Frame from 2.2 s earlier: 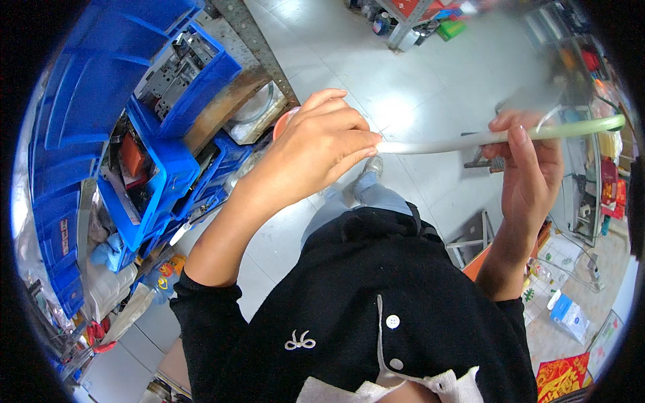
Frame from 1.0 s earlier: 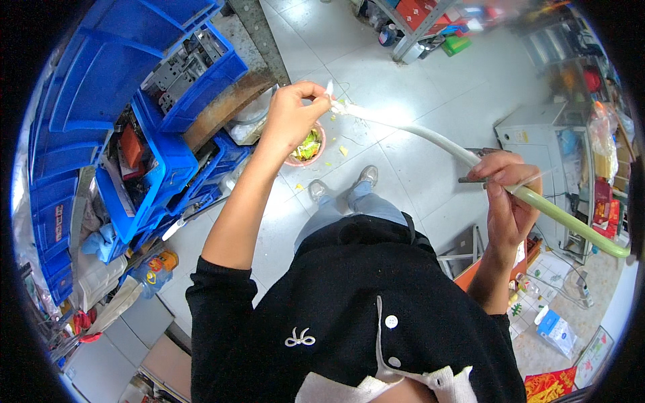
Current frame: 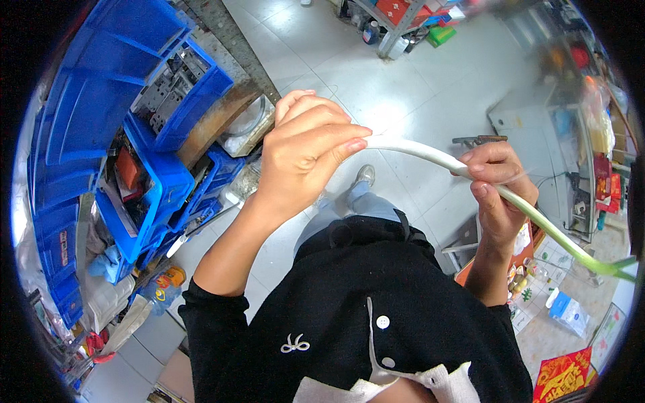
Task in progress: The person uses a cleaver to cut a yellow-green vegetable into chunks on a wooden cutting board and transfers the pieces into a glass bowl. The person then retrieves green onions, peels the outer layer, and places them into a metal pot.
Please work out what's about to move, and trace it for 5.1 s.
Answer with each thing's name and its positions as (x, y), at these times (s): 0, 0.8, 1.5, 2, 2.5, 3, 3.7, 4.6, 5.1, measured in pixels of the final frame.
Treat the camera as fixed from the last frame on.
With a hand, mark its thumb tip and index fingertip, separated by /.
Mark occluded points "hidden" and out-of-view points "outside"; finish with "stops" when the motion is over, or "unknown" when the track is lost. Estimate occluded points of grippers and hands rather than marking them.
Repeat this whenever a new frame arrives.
green onion: (489, 181) (488, 161) (482, 148) (459, 121) (423, 169) (491, 141) (510, 166) (521, 150) (471, 136)
white onion peel scrap: hidden hidden (320, 170) (313, 234) hidden hidden hidden hidden hidden
green onion leaf tip: hidden hidden hidden hidden hidden hidden (299, 208) (330, 214) hidden
left hand: (364, 146)/(364, 136) (337, 129)/(345, 106) (325, 134)/(322, 131) (328, 191)/(319, 185) (278, 161)/(277, 139) (397, 85)/(397, 52) (363, 170)/(368, 160) (339, 140)/(349, 141) (287, 170)/(268, 156)
right hand: (467, 184)/(472, 169) (483, 160)/(481, 151) (484, 137)/(470, 131) (448, 114)/(434, 117) (418, 158)/(412, 165) (516, 205)/(504, 206) (517, 164)/(502, 165) (529, 161)/(519, 158) (478, 145)/(466, 146)

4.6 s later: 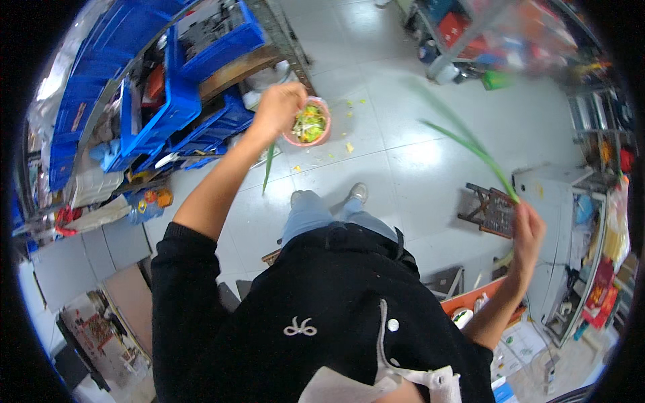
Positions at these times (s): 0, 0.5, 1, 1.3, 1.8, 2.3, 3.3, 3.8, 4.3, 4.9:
green onion: (510, 191) (450, 150) (172, 245) (148, 283) (133, 336) (166, 359) (213, 372) (216, 374) (214, 372) (213, 378)
left hand: (304, 104)/(312, 107) (271, 127)/(261, 110) (173, 252)/(169, 247) (146, 275)/(146, 276) (126, 329)/(129, 329) (153, 351)/(158, 353) (219, 383)/(224, 379) (213, 375)/(216, 374) (212, 375)/(211, 370) (209, 377)/(210, 375)
right hand: (514, 207)/(506, 201) (453, 161)/(443, 161) (171, 244)/(180, 242) (139, 273)/(143, 272) (112, 316)/(116, 317) (137, 355)/(137, 358) (217, 379)/(220, 376) (222, 379)/(222, 376) (220, 378)/(222, 377) (213, 380)/(215, 377)

